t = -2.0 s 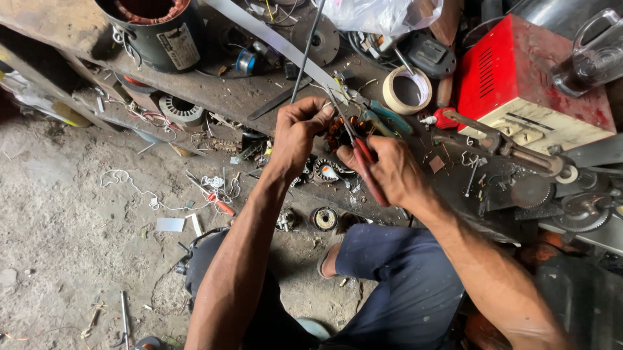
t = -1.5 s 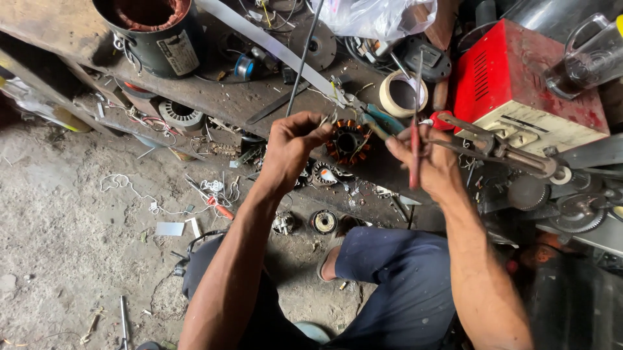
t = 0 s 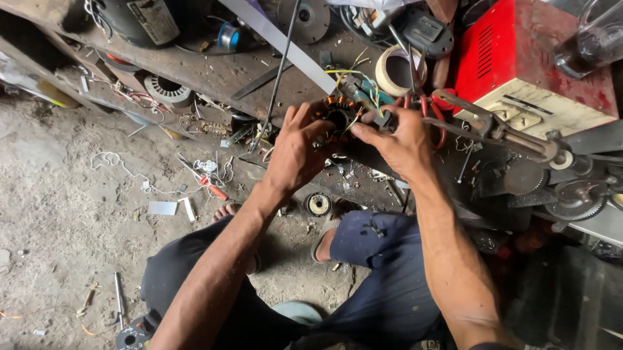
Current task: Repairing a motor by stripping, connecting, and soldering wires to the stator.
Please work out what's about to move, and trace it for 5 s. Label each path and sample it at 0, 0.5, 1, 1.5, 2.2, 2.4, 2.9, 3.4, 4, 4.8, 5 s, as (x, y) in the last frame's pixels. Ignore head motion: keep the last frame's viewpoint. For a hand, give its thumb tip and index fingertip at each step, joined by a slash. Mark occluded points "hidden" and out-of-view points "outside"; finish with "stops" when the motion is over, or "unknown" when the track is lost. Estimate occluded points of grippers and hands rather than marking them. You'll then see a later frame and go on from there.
copper-wound stator: (339, 118) (338, 115) (355, 97) (348, 97) (356, 95) (355, 93) (358, 96) (354, 103) (341, 96) stops
black cable with rubber grommet: (387, 122) (369, 120) (387, 157) (386, 154) (387, 151) (387, 148) (387, 148) (388, 151) (386, 105) (399, 119) (404, 127)
left hand: (337, 147)/(334, 130) (331, 142)/(337, 123) (352, 115)/(349, 85) (341, 108)/(344, 78) (352, 105)/(355, 82) (352, 106)/(350, 85) (360, 110)/(354, 86) (349, 125)/(354, 100) (350, 118)/(348, 112) (348, 117)/(354, 113) (349, 117)/(356, 113)
right hand: (355, 128)/(365, 118) (347, 126)/(353, 121) (361, 80)/(369, 87) (352, 76)/(364, 81) (356, 74)/(367, 78) (356, 72)/(368, 75) (356, 73)/(368, 77) (363, 88)/(371, 88) (359, 108)/(363, 106) (379, 114)/(386, 102) (385, 120)/(387, 110)

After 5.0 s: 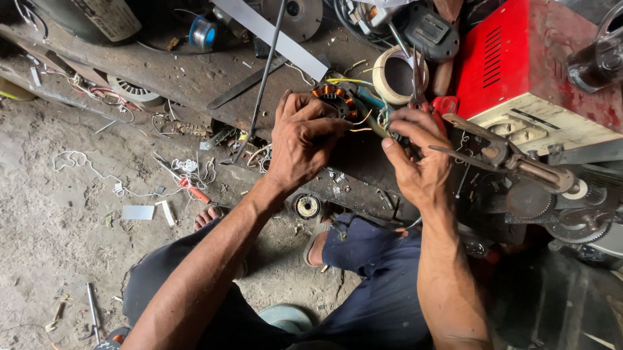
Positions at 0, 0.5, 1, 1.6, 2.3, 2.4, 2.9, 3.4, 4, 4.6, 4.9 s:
black cable with rubber grommet: (404, 144) (396, 152) (397, 149) (394, 151) (397, 142) (394, 143) (394, 144) (396, 145) (388, 146) (393, 210) (388, 206)
left hand: (343, 131)/(351, 128) (344, 128)/(351, 128) (349, 133)/(351, 132) (356, 133)/(355, 118) (353, 128)/(353, 126) (354, 129)/(353, 126) (354, 132)/(351, 103) (356, 132)/(358, 125) (356, 131)/(356, 130) (353, 129)/(352, 128) (352, 128)/(351, 128)
right hand: (384, 137)/(386, 125) (370, 132)/(373, 132) (373, 133)/(376, 131) (369, 129)/(368, 126) (377, 126)/(394, 112) (379, 123)/(372, 120) (367, 128)/(369, 124) (362, 135)/(363, 132) (358, 138)/(364, 132) (364, 126)/(363, 128) (362, 125)/(363, 126)

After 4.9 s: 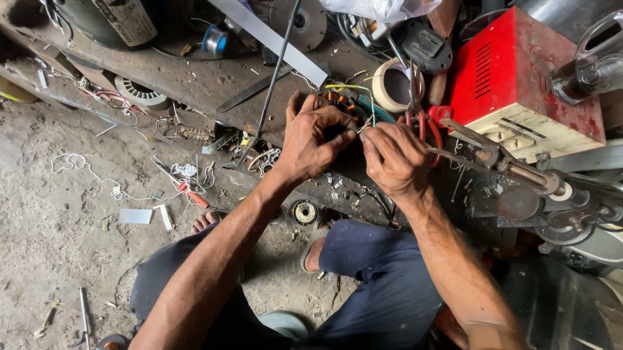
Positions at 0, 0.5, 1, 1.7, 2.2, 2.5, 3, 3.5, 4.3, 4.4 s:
black cable with rubber grommet: (386, 206) (389, 209) (387, 207) (382, 206) (385, 147) (386, 210) (381, 204) stops
right hand: (363, 129)/(364, 131) (361, 127)/(360, 128) (366, 134)/(363, 127) (363, 133)/(359, 130) (364, 144)/(363, 137) (359, 134)/(363, 134) (362, 123)/(361, 127) (354, 135)/(360, 126) stops

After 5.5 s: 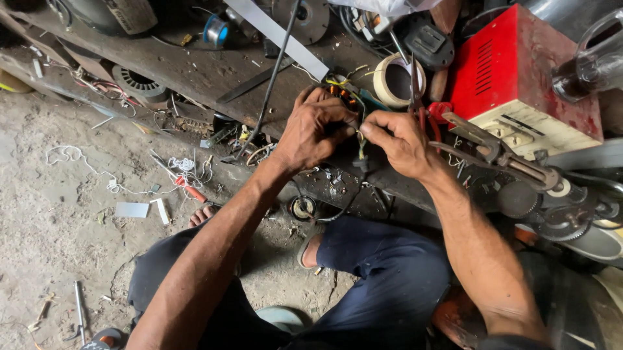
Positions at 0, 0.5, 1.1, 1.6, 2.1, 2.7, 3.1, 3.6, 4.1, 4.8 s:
red-handled scissors: (416, 101) (418, 107) (400, 166) (391, 156) (387, 157) (415, 153) (429, 132) (394, 148) (377, 148) (383, 150)
black cable with rubber grommet: (360, 175) (356, 185) (350, 191) (353, 192) (352, 194) (351, 193) (352, 189) (350, 187) stops
left hand: (355, 131)/(358, 127) (342, 142)/(349, 122) (368, 159)/(367, 138) (368, 160)/(363, 138) (371, 165)/(367, 139) (365, 165)/(364, 140) (357, 154)/(353, 142) (353, 144)/(355, 141) (350, 148)/(354, 153) (355, 147)/(354, 160)
right hand: (364, 124)/(364, 136) (417, 139)/(430, 117) (394, 184)/(413, 175) (384, 182)/(407, 170) (386, 187)/(410, 176) (388, 166)/(407, 166) (394, 150)/(410, 146) (383, 173)/(398, 150) (375, 174)/(394, 147) (376, 175)/(401, 159)

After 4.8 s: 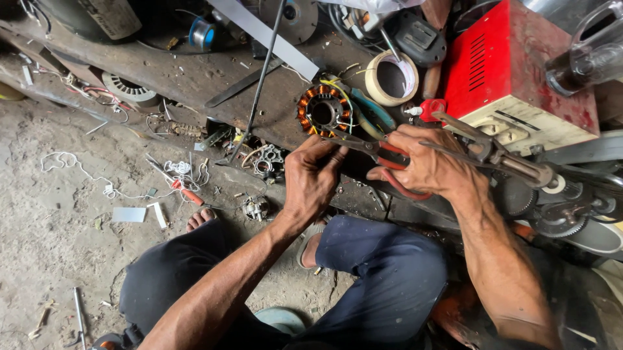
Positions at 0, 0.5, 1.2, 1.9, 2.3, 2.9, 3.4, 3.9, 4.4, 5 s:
red-handled scissors: (376, 150) (407, 93) stops
black cable with rubber grommet: (339, 189) (342, 188) (383, 143) (414, 201) (386, 166) hidden hidden hidden hidden hidden
orange-handled soldering iron: (177, 185) (177, 185) (177, 185) (177, 185) (177, 185) hidden hidden hidden hidden (189, 194)
left hand: (347, 148)/(346, 161) (337, 149)/(344, 141) (346, 140)/(348, 132) (341, 135)/(342, 126) (318, 150)/(335, 124) (193, 83)/(175, 65) (49, 139)/(30, 131) outside outside (16, 105)/outside
right hand: (370, 175)/(395, 159) (408, 130)/(432, 105) (364, 150)/(374, 128) (378, 147)/(379, 116) (369, 174)/(376, 131) (249, 232)/(248, 228) (180, 183)/(186, 177) (190, 182)/(195, 185) (190, 194)/(194, 193) (201, 212)/(209, 210)

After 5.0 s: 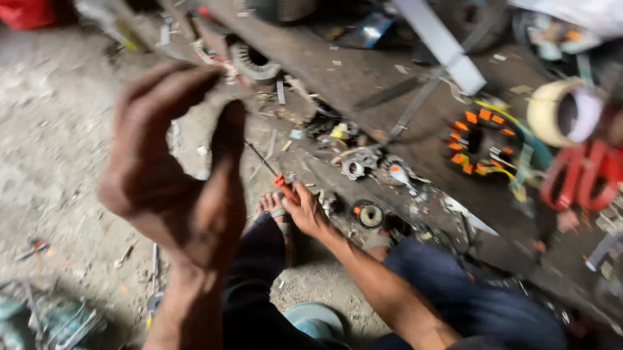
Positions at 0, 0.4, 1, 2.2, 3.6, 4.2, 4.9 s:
orange-handled soldering iron: (279, 181) (388, 275) (523, 327) outside outside outside outside
blue solder wire spool: (372, 29) (372, 29) (412, 246) (460, 207) (484, 214) (490, 219) (493, 225)
left hand: (234, 98)/(211, 75) (345, 64)/(343, 60) (412, 241)/(418, 233) (488, 198)/(473, 206) (505, 195)/(502, 193) (511, 197)/(505, 199) (513, 201)/(510, 203)
right hand: (285, 200)/(291, 199) (376, 282)/(370, 275) (452, 304)/(452, 320) (590, 312)/(596, 295) (587, 301)/(603, 287) stops

